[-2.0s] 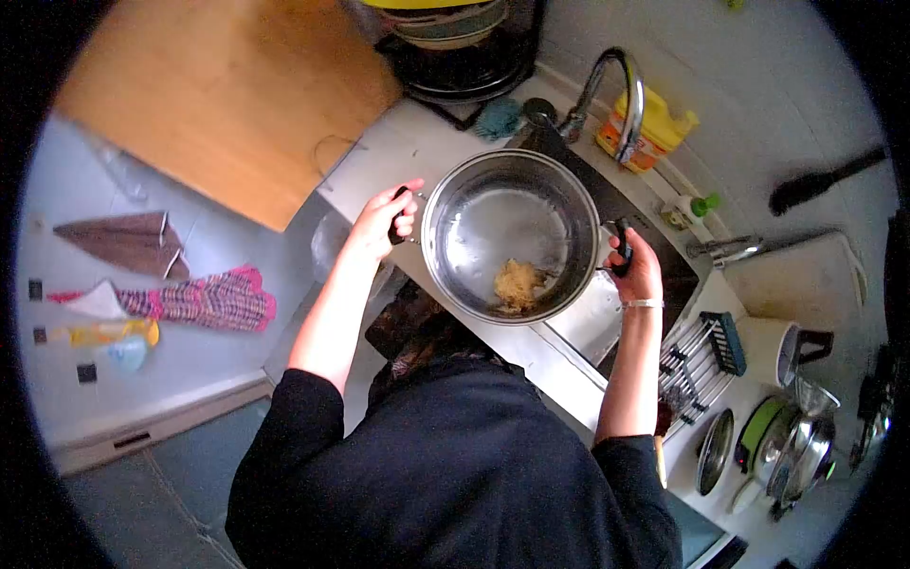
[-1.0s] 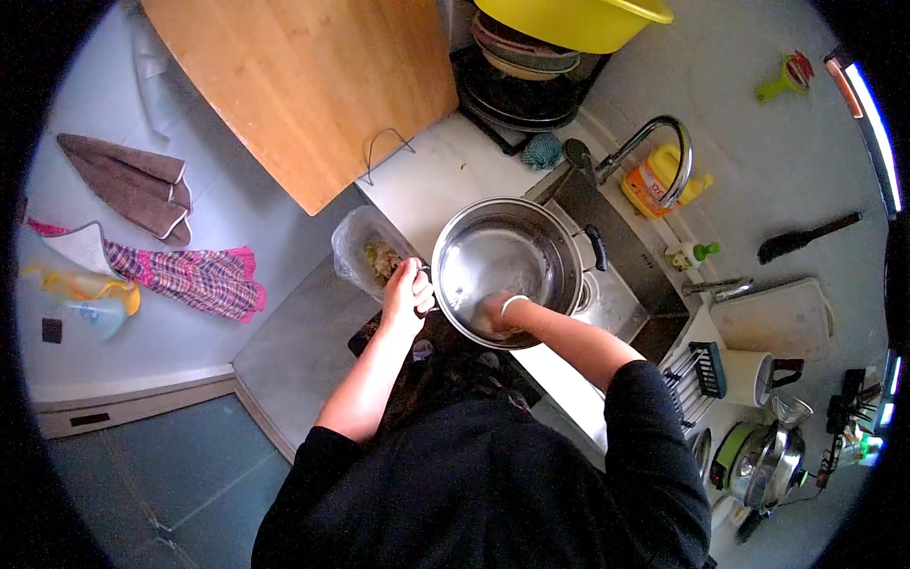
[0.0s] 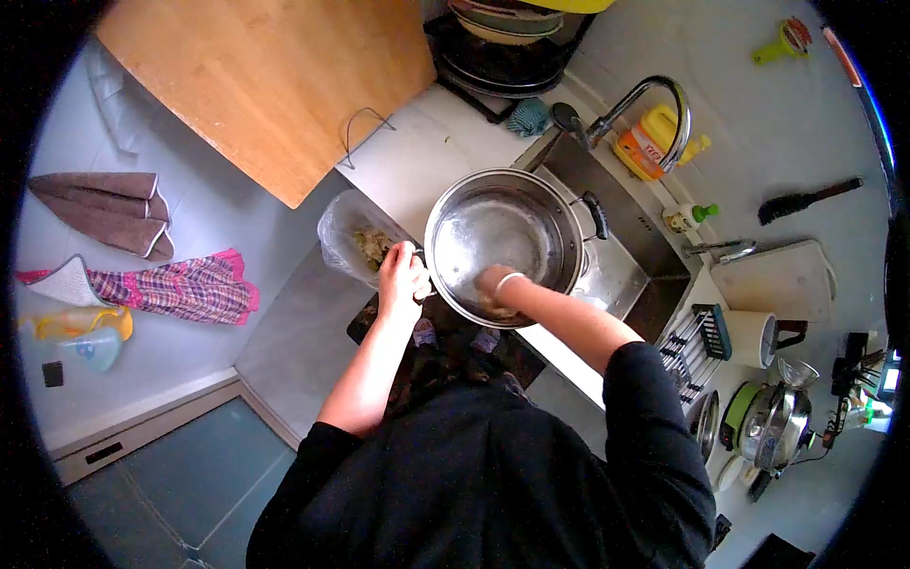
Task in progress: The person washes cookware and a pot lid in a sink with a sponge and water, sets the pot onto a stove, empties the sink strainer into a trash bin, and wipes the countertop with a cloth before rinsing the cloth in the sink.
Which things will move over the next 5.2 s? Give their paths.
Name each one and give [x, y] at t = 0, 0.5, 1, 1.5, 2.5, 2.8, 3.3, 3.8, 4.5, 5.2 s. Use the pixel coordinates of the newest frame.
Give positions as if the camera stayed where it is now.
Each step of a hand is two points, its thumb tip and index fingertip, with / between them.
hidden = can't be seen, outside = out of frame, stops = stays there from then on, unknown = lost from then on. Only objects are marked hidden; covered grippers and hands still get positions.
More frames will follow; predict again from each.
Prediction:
steel pot with black handles: [503, 248] [505, 250] [506, 252] [505, 252] [510, 255] [511, 257] [549, 263] [577, 257] [599, 262] [586, 259]
tan loofah sponge: [491, 296] [506, 260] [500, 276] [522, 254] [472, 219] [493, 300] [484, 194] [581, 288] [523, 286] [546, 242]
left hand: [405, 243]/[413, 249] [406, 243]/[413, 249] [407, 246]/[415, 251] [409, 244]/[416, 250] [411, 243]/[417, 248] [412, 243]/[417, 247] [455, 237]/[460, 245] [507, 200]/[509, 211] [534, 208]/[539, 220] [514, 217]/[519, 229]
right hand: [485, 292]/[487, 287] [503, 264]/[505, 263] [498, 287]/[500, 276] [523, 264]/[524, 262] [470, 223]/[470, 213] [494, 310]/[496, 301] [496, 179]/[485, 188] [576, 304]/[579, 298] [534, 284]/[536, 281] [557, 242]/[559, 240]

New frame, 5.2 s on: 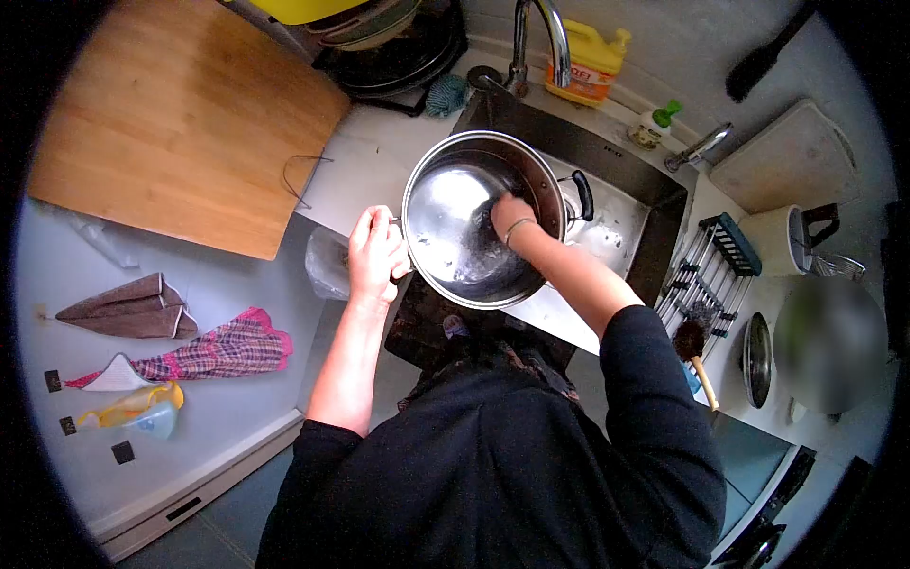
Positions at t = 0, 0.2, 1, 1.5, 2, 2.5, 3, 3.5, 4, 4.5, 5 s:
steel pot with black handles: [482, 219] [486, 225] [501, 177] [536, 165] [536, 156] [555, 166] [596, 157] [621, 175] [621, 194] [603, 176] [613, 191]
tan loofah sponge: [500, 209] [499, 214] [487, 246] [591, 239] [697, 316] [689, 319] stops
left hand: [382, 210]/[392, 218] [385, 217]/[395, 226] [456, 186]/[461, 193] [490, 162]/[491, 171] [509, 184]/[503, 190] [519, 239]/[512, 228] [484, 179]/[490, 164] [494, 89]/[514, 127] [519, 99]/[536, 120] [513, 99]/[529, 123] [485, 83]/[481, 72]
right hand: [500, 207]/[506, 203] [481, 260]/[485, 258] [508, 267]/[499, 246] [609, 258]/[612, 241] [701, 327]/[718, 312] [598, 216]/[610, 211] [622, 256]/[623, 256] [642, 282]/[635, 305] [593, 293]/[593, 314] [612, 265]/[603, 294] [640, 286]/[623, 307]

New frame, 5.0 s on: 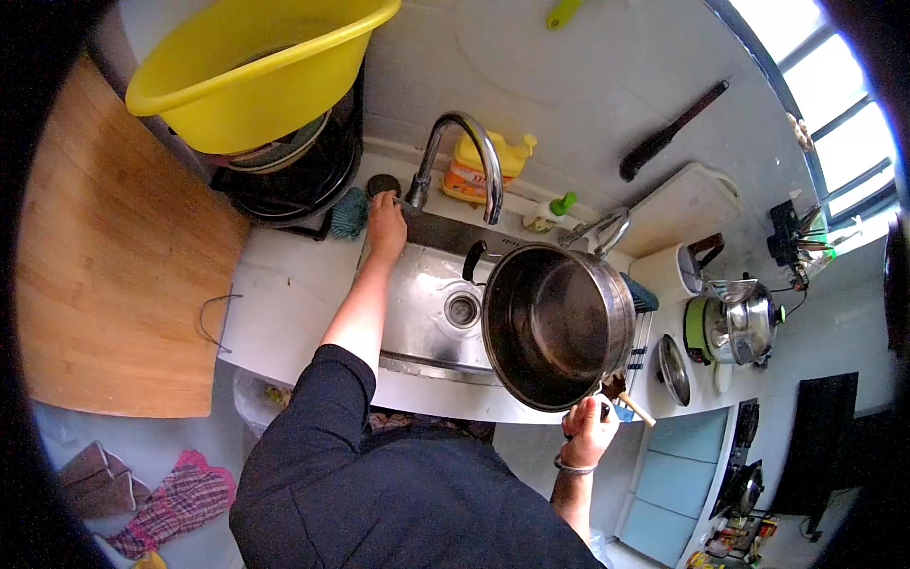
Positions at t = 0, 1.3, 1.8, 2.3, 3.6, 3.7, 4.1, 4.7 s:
steel pot with black handles: [557, 326] [547, 305] [556, 305] [533, 321] [548, 343] [553, 343] [557, 345] [562, 356]
left hand: [398, 206]/[393, 193] [476, 208]/[480, 235] [405, 195]/[402, 194] [437, 241]/[447, 263] [444, 305]/[470, 304] [449, 310]/[475, 310] [424, 287]/[445, 302] [416, 335]/[412, 340]
right hand: [596, 396]/[585, 412] [580, 368]/[571, 388] [592, 370]/[581, 394] [589, 375]/[582, 396] [591, 454]/[600, 440] [590, 459]/[605, 441] [585, 463]/[603, 443] [623, 417]/[594, 422]

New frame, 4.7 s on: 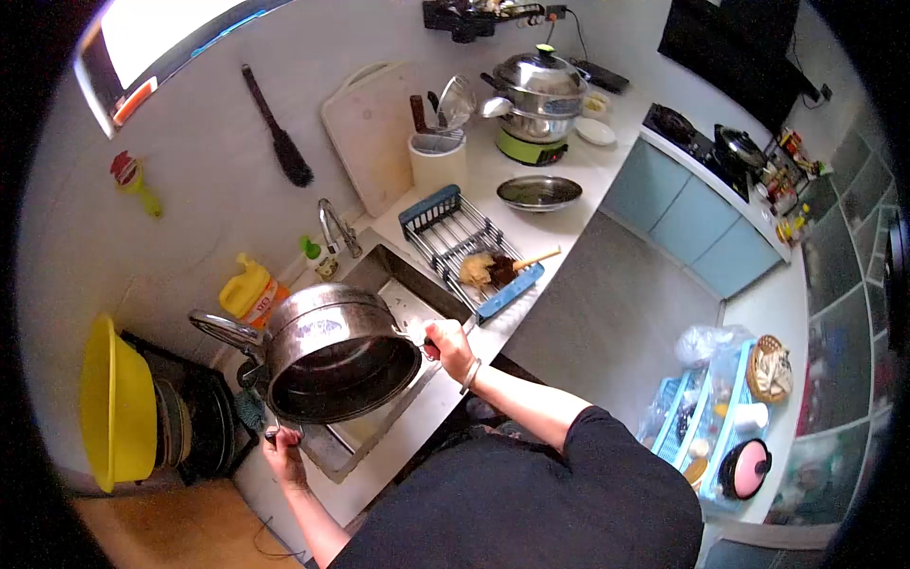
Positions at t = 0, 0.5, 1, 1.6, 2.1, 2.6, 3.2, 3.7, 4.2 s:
steel pot with black handles: [338, 354] [343, 390] [344, 395] [384, 391] [354, 358] [367, 348] [630, 165] [718, 168] [718, 127]
steel pot lid with black knob: [539, 192] [539, 192] [539, 192] [537, 198] [600, 197] [653, 218] [751, 181] [743, 159] [721, 128]
left hand: [269, 442]/[282, 444] [268, 436]/[283, 448] [303, 432]/[321, 439] [350, 431]/[372, 435] [342, 382]/[328, 386] [339, 390]/[318, 371] [660, 171]/[641, 142] [692, 157]/[687, 154] [694, 128]/[692, 127]
right hand: [437, 321]/[437, 347] [448, 271]/[447, 265] [552, 228]/[555, 227] [538, 215]/[547, 214] [598, 218]/[600, 216] [639, 240]/[649, 235] [743, 198]/[742, 190] [747, 173]/[747, 168] [728, 146]/[726, 143]

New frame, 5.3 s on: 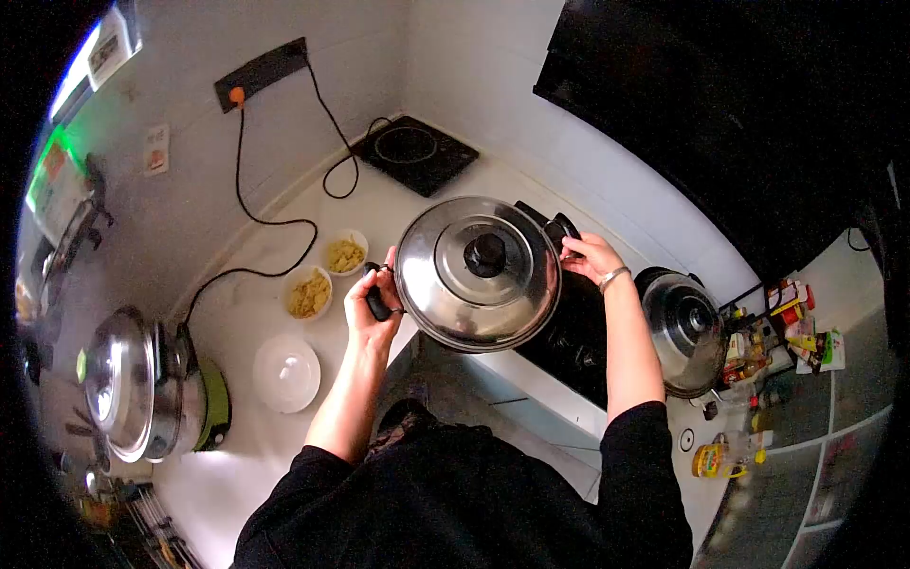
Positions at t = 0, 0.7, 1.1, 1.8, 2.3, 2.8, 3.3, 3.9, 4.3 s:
steel pot with black handles: [478, 277] [453, 133] [400, 121] [397, 129] stops
steel pot lid with black knob: [478, 270] [451, 109] [398, 104] [395, 109] [396, 114] [396, 114] [396, 114] hidden hidden
left hand: [372, 275]/[393, 254] [444, 233]/[450, 238] [461, 267]/[456, 274] [460, 273]/[455, 277] [469, 334]/[463, 336] [397, 461]/[395, 459] outside outside unknown
right hand: [568, 234]/[562, 240] [526, 150]/[531, 155] [444, 127]/[445, 133] [440, 121]/[438, 131] [454, 206]/[445, 212] [400, 370]/[398, 377] [243, 545]/[248, 546] outside outside

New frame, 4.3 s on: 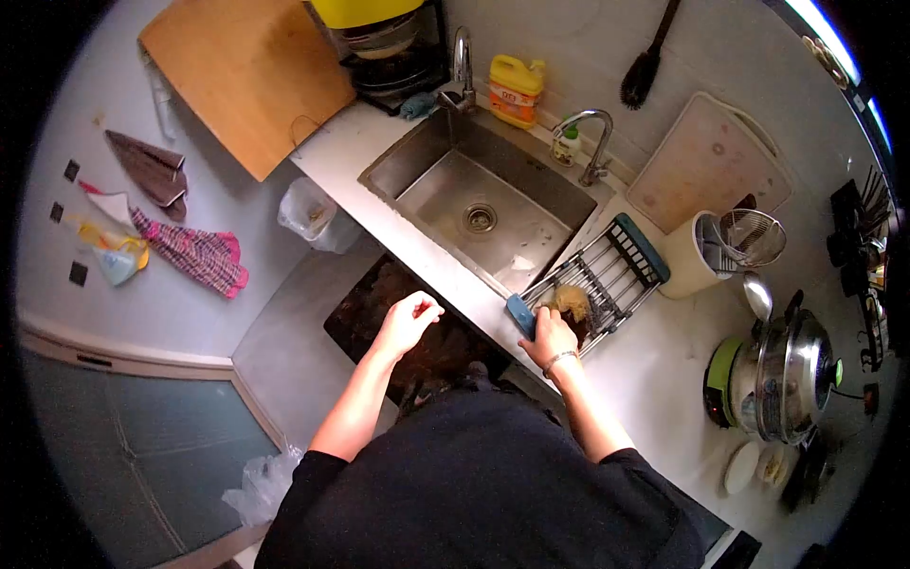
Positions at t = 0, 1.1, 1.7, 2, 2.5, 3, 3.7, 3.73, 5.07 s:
small metal sink strainer: [479, 218] [480, 213] [476, 201] [445, 168] [307, 189] [313, 218] [304, 219] [308, 226] [483, 214]
left hand: [439, 309]/[437, 312] [476, 216]/[481, 214] [467, 203]/[475, 201] [440, 176]/[440, 174] [303, 189]/[300, 192] [303, 221]/[304, 226] [293, 226]/[296, 229] [294, 230]/[296, 233] [471, 224]/[471, 226]
right hand: [524, 342]/[543, 319] [473, 260]/[487, 247] [463, 245]/[472, 234] [448, 215]/[450, 204] [398, 187]/[398, 177] [369, 182]/[369, 176] [370, 193]/[373, 187] [371, 194]/[374, 188] [481, 260]/[485, 256]

